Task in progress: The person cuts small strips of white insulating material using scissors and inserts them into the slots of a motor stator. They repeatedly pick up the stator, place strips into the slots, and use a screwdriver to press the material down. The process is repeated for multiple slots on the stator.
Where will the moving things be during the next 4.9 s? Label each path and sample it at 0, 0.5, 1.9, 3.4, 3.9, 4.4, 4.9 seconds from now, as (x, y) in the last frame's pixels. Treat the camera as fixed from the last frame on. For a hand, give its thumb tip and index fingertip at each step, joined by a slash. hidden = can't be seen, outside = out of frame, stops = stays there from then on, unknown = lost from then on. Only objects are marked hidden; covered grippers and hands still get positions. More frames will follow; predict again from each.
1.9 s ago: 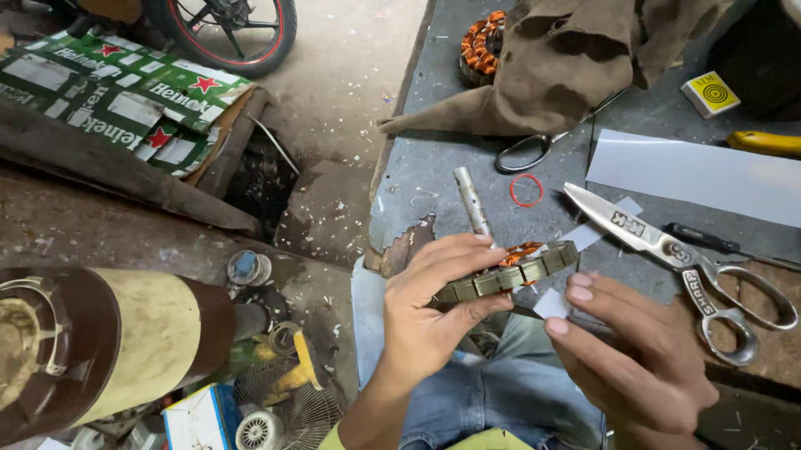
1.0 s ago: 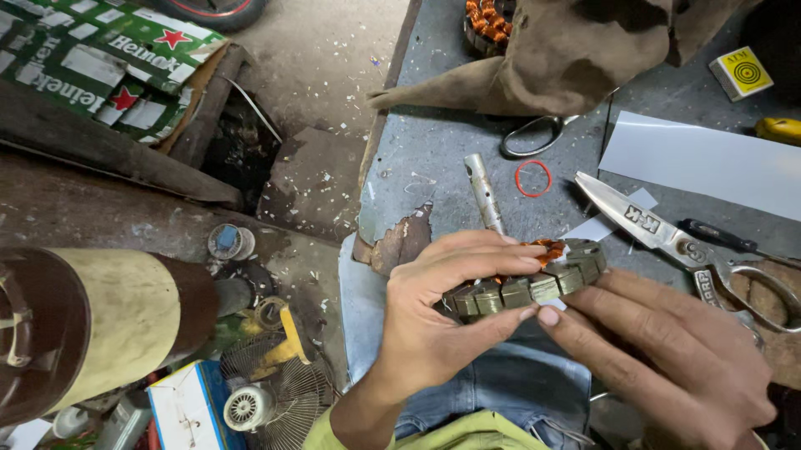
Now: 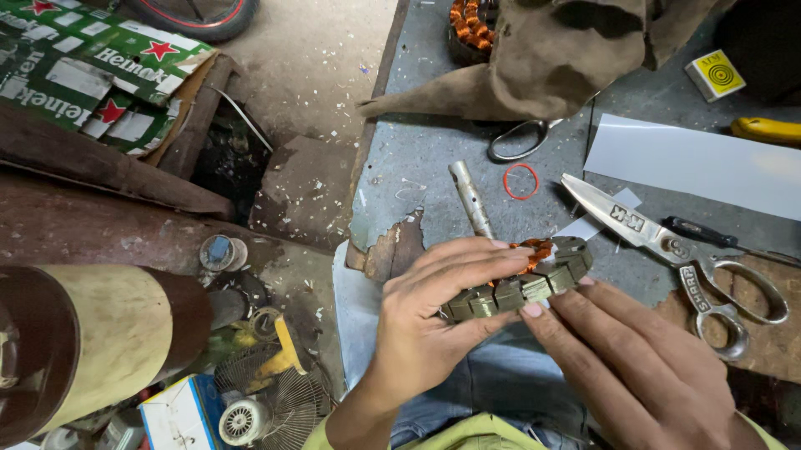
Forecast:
motor stator with copper coils and shaft: (519, 283) (518, 278) (529, 245) (506, 272) (503, 255) (512, 315) (509, 312)
left hand: (520, 315)/(517, 258) (517, 304)/(518, 250) (521, 291)/(514, 244) (525, 304)/(493, 233) (516, 282)/(485, 216) (529, 344)/(488, 298) (521, 336)/(482, 296)
right hand: (579, 339)/(542, 305) (569, 323)/(537, 283) (556, 270)/(569, 231) (527, 284)/(554, 287) (533, 270)/(564, 252) (524, 345)/(572, 309) (523, 335)/(572, 312)

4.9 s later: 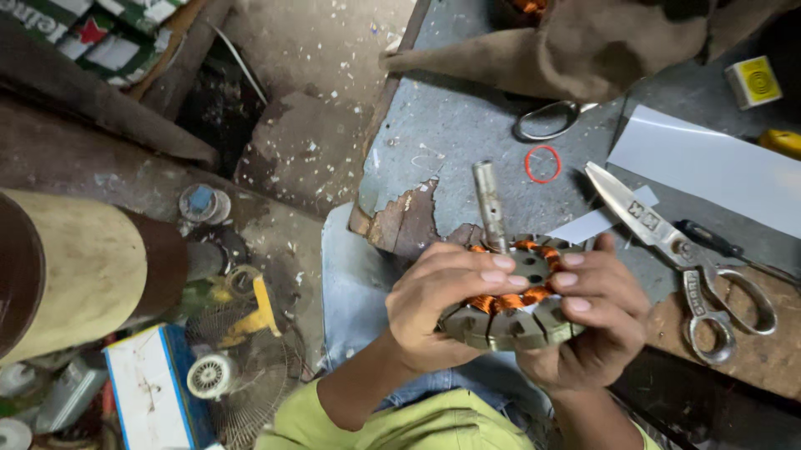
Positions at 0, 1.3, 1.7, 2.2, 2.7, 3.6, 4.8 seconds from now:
motor stator with copper coils and shaft: (516, 295) (499, 228) (526, 231) (529, 234) (532, 239) (523, 243) (491, 194)
large silver scissors: (681, 250) (681, 250) (681, 250) (681, 250) (681, 250) (681, 250) (665, 240)
black-handled screwdriver: (733, 251) hidden (794, 309) (758, 266) (723, 338) (648, 357) (726, 221)
left hand: (523, 320)/(493, 275) (503, 256)/(491, 202) (540, 270)/(532, 204) (542, 269)/(536, 204) (542, 266)/(541, 213) (529, 258)/(523, 219) (470, 295)/(492, 278)
right hand: (526, 319)/(578, 302) (772, 278)/(797, 249) (732, 303)/(764, 300) (679, 252)/(751, 252) (614, 268)/(650, 293) (607, 323)/(613, 301) (696, 327)/(704, 257)

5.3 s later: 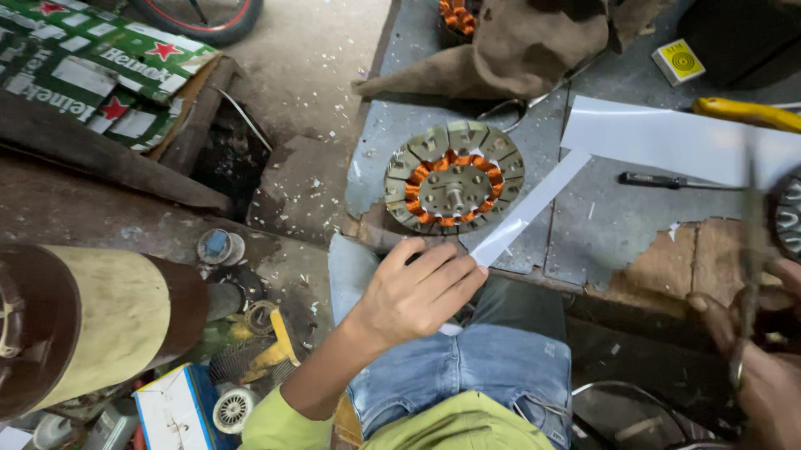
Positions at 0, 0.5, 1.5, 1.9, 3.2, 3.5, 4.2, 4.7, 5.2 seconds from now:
motor stator with copper coils and shaft: (453, 179) (453, 179) (453, 179) (453, 179) (453, 179) (453, 179) (461, 206) (467, 227) (499, 248)
large silver scissors: (748, 275) (541, 371) (536, 346) (539, 344) (644, 217) stops
long narrow white insulation strip: (531, 207) (550, 212) (574, 215) stops
small white insulation piece: hidden hidden (491, 263) (486, 266) (552, 352) (549, 334) (541, 300) (535, 274) (528, 269)
left hand: (466, 286)/(479, 265) (485, 267)/(482, 242) (489, 272)/(480, 229) (491, 274)/(481, 232) (445, 321)/(441, 295) unknown
right hand: (692, 306)/(746, 275) (536, 441)/(533, 342) (531, 412)/(525, 314) (518, 390)/(527, 318) (567, 355)/(569, 340) (561, 362)/(564, 348) (530, 402)/(535, 383) (543, 297)/(551, 287) (533, 273)/(540, 261)

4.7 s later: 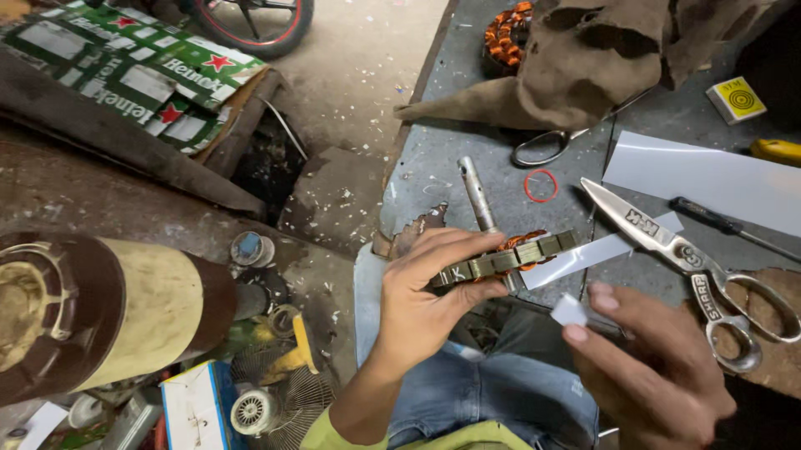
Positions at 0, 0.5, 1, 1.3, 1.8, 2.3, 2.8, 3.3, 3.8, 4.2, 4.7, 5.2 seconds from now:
motor stator with copper coils and shaft: (503, 260) (535, 283) (540, 280) (539, 277) (535, 288) (532, 283) (539, 312) (538, 316) (520, 273) (540, 248) (528, 237) (529, 238)
black-handled screwdriver: (731, 226) (731, 226) (731, 226) (731, 226) (731, 226) (731, 226) (731, 226) (731, 226) (731, 226) (745, 227) outside (722, 248)
left hand: (512, 295)/(498, 240) (536, 322)/(530, 259) (534, 306)/(539, 264) (536, 303)/(540, 264) (516, 316)/(527, 265) (506, 310)/(518, 261) (542, 351)/(525, 264) (535, 359)/(527, 282) (509, 281)/(477, 233) (543, 276)/(535, 216) (545, 270)/(529, 208) (545, 273)/(529, 212)
right hand: (577, 335)/(586, 327) (567, 311)/(576, 301) (568, 330)/(568, 298) (575, 340)/(568, 301) (586, 364)/(569, 304) (587, 344)/(576, 295) (565, 316)/(573, 291) (564, 327)/(580, 307) (675, 276)/(694, 228) (774, 251)/(785, 238) (785, 253)/outside (643, 235)/(721, 225)

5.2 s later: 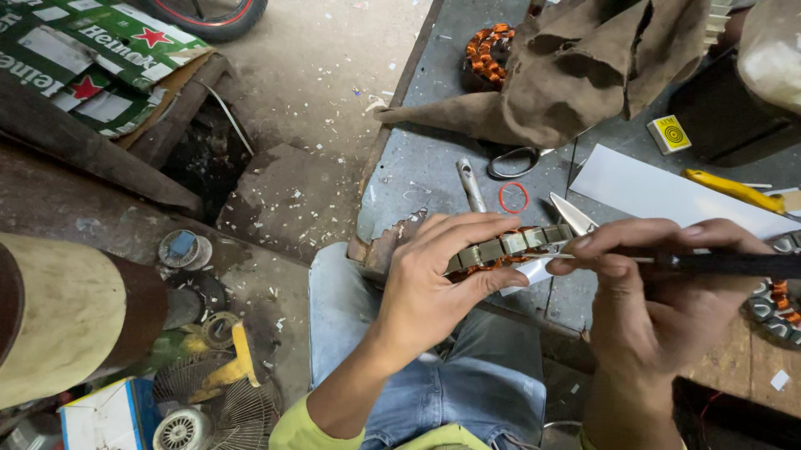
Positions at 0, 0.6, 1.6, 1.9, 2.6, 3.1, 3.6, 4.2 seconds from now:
motor stator with copper coils and shaft: (507, 247) (496, 245) (480, 218) stops
large silver scissors: (578, 220) (578, 220) (578, 220) (578, 220) (724, 339) (540, 412) (532, 374) (533, 378)
black-handled screwdriver: (682, 262) (660, 287) (668, 214) (652, 243) stops
long narrow white insulation strip: (533, 271) (533, 271) (533, 271) (533, 271) (564, 285) (558, 279) (589, 286) (579, 239)
left hand: (520, 282)/(508, 222) (509, 263)/(497, 222) (476, 198)/(455, 159) (439, 229)/(406, 178) (495, 324)/(508, 308) (515, 314)/(516, 288) (525, 318)/(520, 283) (523, 307)/(517, 264)
right hand: (612, 248)/(678, 242) (597, 267)/(650, 275) (669, 227)/(683, 204) (674, 308)/(681, 273) (670, 369)/(709, 319) outside/(525, 389) (507, 432)/(514, 368) (517, 445)/(522, 354)

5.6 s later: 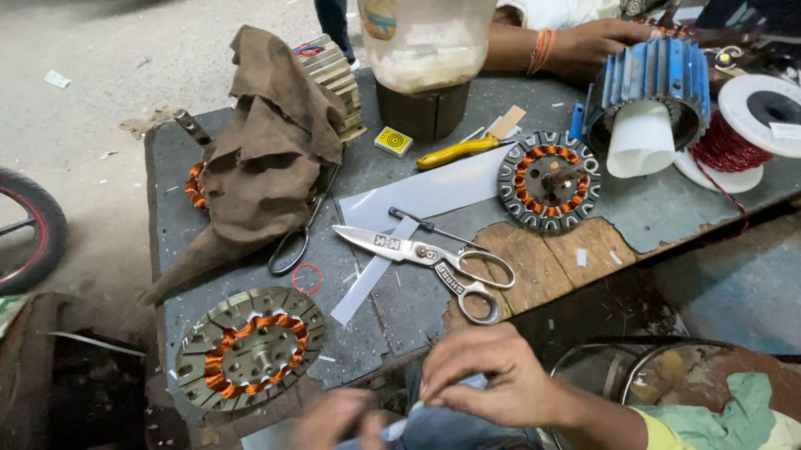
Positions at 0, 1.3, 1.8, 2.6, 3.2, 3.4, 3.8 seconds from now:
motor stator with copper coils and shaft: (250, 350) (298, 379) (291, 378) (304, 376) (300, 376) stops
small white insulation piece: (414, 409) (348, 373) (339, 367) (351, 373) hidden hidden hidden
left hand: (374, 407)/(358, 395) (340, 398)/(294, 358) (329, 383)/(299, 354) (336, 391)/(300, 355) stops
right hand: (440, 400)/(434, 391) (357, 365)/(351, 364) (360, 378)/(333, 368) (378, 383)/(344, 377) (377, 384)/(340, 375) (372, 377)/(327, 374) (356, 371)/(328, 358)

